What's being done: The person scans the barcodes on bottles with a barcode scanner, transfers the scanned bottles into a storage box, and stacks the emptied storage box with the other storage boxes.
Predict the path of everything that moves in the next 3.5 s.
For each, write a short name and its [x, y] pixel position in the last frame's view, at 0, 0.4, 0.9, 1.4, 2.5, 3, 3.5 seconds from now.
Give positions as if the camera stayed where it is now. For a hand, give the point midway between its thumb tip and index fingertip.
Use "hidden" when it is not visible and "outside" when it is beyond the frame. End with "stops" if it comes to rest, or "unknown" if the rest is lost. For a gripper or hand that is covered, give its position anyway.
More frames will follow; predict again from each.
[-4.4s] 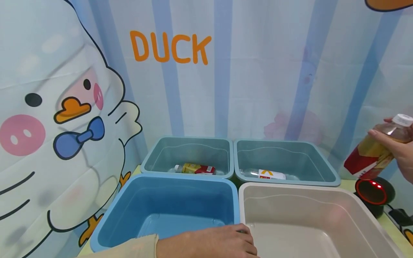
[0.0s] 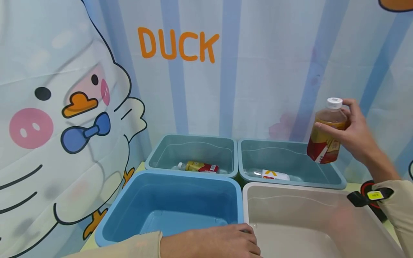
tea bottle with red and yellow label: [327, 133] [295, 132] [254, 138] [231, 144] [199, 155] [201, 167] [201, 167]
right hand: [316, 115] [278, 116] [234, 129] [212, 140] [186, 155] [187, 154] [197, 150]

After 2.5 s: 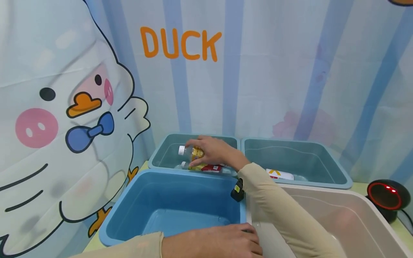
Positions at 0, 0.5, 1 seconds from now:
tea bottle with red and yellow label: [201, 154] [203, 167] [203, 167]
right hand: [189, 155] [190, 154] [199, 149]

